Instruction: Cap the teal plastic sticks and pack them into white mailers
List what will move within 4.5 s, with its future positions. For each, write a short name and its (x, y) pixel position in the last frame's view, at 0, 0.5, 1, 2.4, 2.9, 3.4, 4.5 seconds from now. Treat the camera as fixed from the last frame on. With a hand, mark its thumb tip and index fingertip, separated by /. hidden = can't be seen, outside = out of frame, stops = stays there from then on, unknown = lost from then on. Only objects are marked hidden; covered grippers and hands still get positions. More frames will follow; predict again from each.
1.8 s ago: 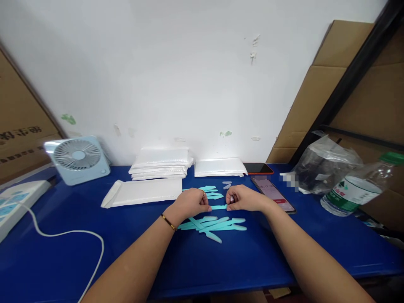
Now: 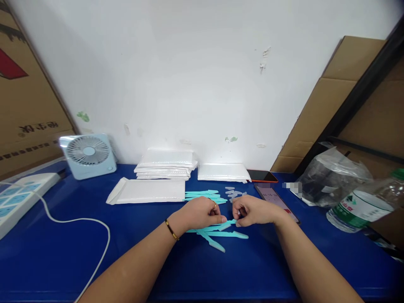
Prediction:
teal plastic stick: (207, 238) (207, 238) (207, 238) (207, 238) (203, 241) (212, 206) hidden
teal plastic stick: (227, 234) (227, 234) (227, 234) (219, 206) hidden hidden hidden
teal plastic stick: (208, 229) (208, 229) (216, 207) hidden hidden hidden hidden
teal plastic stick: (225, 224) (211, 200) hidden hidden hidden hidden hidden
left hand: (225, 221)/(218, 222) (209, 202)/(207, 199) (213, 207)/(213, 210) (218, 207)/(213, 209) (204, 242)/(205, 228) (208, 208)/(208, 210) (213, 202)/(211, 201)
right hand: (240, 226)/(237, 222) (231, 206)/(231, 203) (226, 210)/(229, 209) (232, 207)/(234, 206) (236, 194)/(236, 196) (228, 205)/(223, 203) (233, 192)/(231, 192)

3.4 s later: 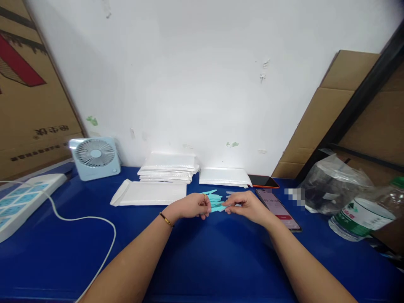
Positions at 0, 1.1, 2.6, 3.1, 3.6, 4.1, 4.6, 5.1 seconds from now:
left hand: (209, 211)/(210, 213) (214, 206)/(213, 205) (209, 205)/(210, 201) (207, 203)/(205, 203) (206, 196)/(205, 199) (212, 196)/(212, 194) (202, 200)/(202, 196) (213, 212)/(209, 212)
right hand: (229, 209)/(225, 207) (235, 196)/(232, 196) (230, 194)/(228, 195) (229, 199)/(228, 200) (237, 197)/(236, 198) (231, 197)/(231, 199) (227, 198)/(228, 198) (235, 203)/(231, 202)

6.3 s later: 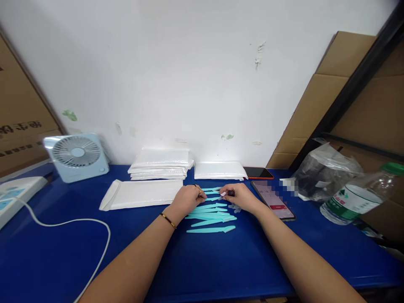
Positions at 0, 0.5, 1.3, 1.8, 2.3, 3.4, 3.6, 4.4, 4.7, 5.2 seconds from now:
right hand: (223, 197)/(219, 195) (231, 194)/(227, 193) (232, 199)/(229, 199) (229, 206)/(233, 205) (228, 202)/(225, 204) (222, 198)/(221, 199) (235, 205)/(232, 203) (231, 204)/(226, 203) (227, 202)/(222, 203) (227, 205)/(225, 202)

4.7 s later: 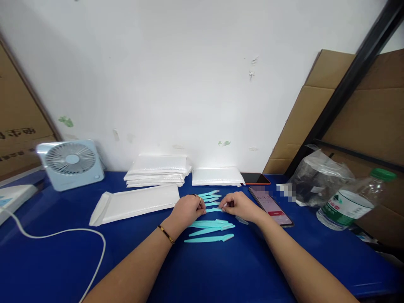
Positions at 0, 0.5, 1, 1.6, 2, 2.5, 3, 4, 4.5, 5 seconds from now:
left hand: (204, 211)/(203, 212) (204, 212)/(203, 212) (209, 225)/(206, 222) (205, 215)/(203, 215) (204, 211)/(201, 216) (203, 211)/(201, 216) (208, 213)/(205, 211) (203, 221)/(204, 223) (207, 215)/(206, 216) (217, 229)/(211, 223)
right hand: (226, 209)/(221, 210) (225, 212)/(223, 210) (238, 215)/(235, 212) (236, 208)/(233, 209) (235, 206)/(232, 208) (234, 208)/(230, 211) (233, 215)/(231, 211) (237, 216)/(235, 215) (226, 217)/(225, 215) (248, 194)/(248, 196)

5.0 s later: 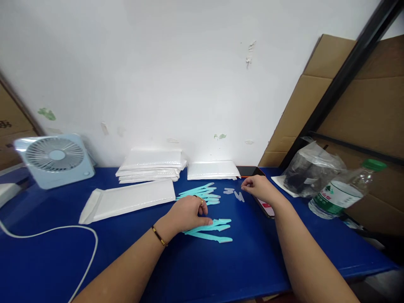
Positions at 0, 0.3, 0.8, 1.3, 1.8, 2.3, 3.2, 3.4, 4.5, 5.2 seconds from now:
teal plastic stick: hidden hidden hidden (202, 222) (202, 222) (202, 222) (206, 215) (205, 213) stops
teal plastic stick: (212, 222) (210, 219) (207, 212) (206, 212) (205, 210) (205, 208) hidden hidden hidden hidden
clear plastic cap: hidden hidden hidden hidden hidden hidden (229, 203) (221, 208) (227, 218) (215, 211)
left hand: (212, 223)/(206, 217) (208, 220)/(203, 219) (204, 213)/(201, 215) (204, 213)/(201, 215) (202, 210)/(199, 212) (202, 208)/(200, 210) (204, 217)/(202, 216) (204, 215)/(201, 215) stops
right hand: (243, 187)/(243, 190) (234, 197)/(236, 197) (234, 209)/(231, 204) (230, 209)/(227, 207) (229, 206)/(227, 204) (219, 208)/(216, 207) (230, 199)/(228, 199) (229, 211)/(226, 207) (234, 222)/(233, 217) (224, 213)/(224, 215)

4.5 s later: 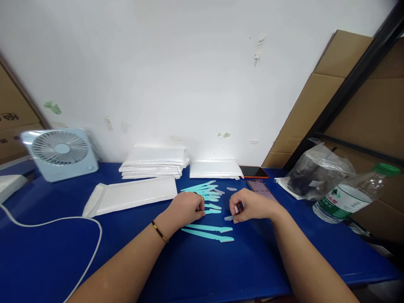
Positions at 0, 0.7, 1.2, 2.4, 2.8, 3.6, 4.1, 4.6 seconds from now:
teal plastic stick: (208, 236) (208, 236) (208, 236) (208, 236) (208, 236) (208, 236) (210, 234) (210, 228)
teal plastic stick: (208, 228) (208, 228) (208, 228) (209, 218) (204, 206) (206, 206) (207, 209) (207, 209)
clear plastic cap: (232, 189) (232, 189) (232, 189) (230, 190) (227, 201) (218, 204) hidden hidden
clear plastic cap: (229, 218) (217, 210) (219, 210) hidden hidden hidden hidden hidden
left hand: (205, 214)/(201, 213) (205, 212)/(202, 214) (203, 212)/(200, 212) (205, 217)/(203, 218) (199, 206)/(198, 209) (197, 205)/(197, 209) (209, 239)/(208, 233) (200, 226)/(203, 230)
right hand: (236, 222)/(235, 217) (225, 213)/(226, 214) (228, 212)/(227, 213) (233, 191)/(233, 191) (232, 203)/(229, 203) (222, 206)/(219, 208) (235, 193)/(232, 194) (244, 185)/(235, 180)

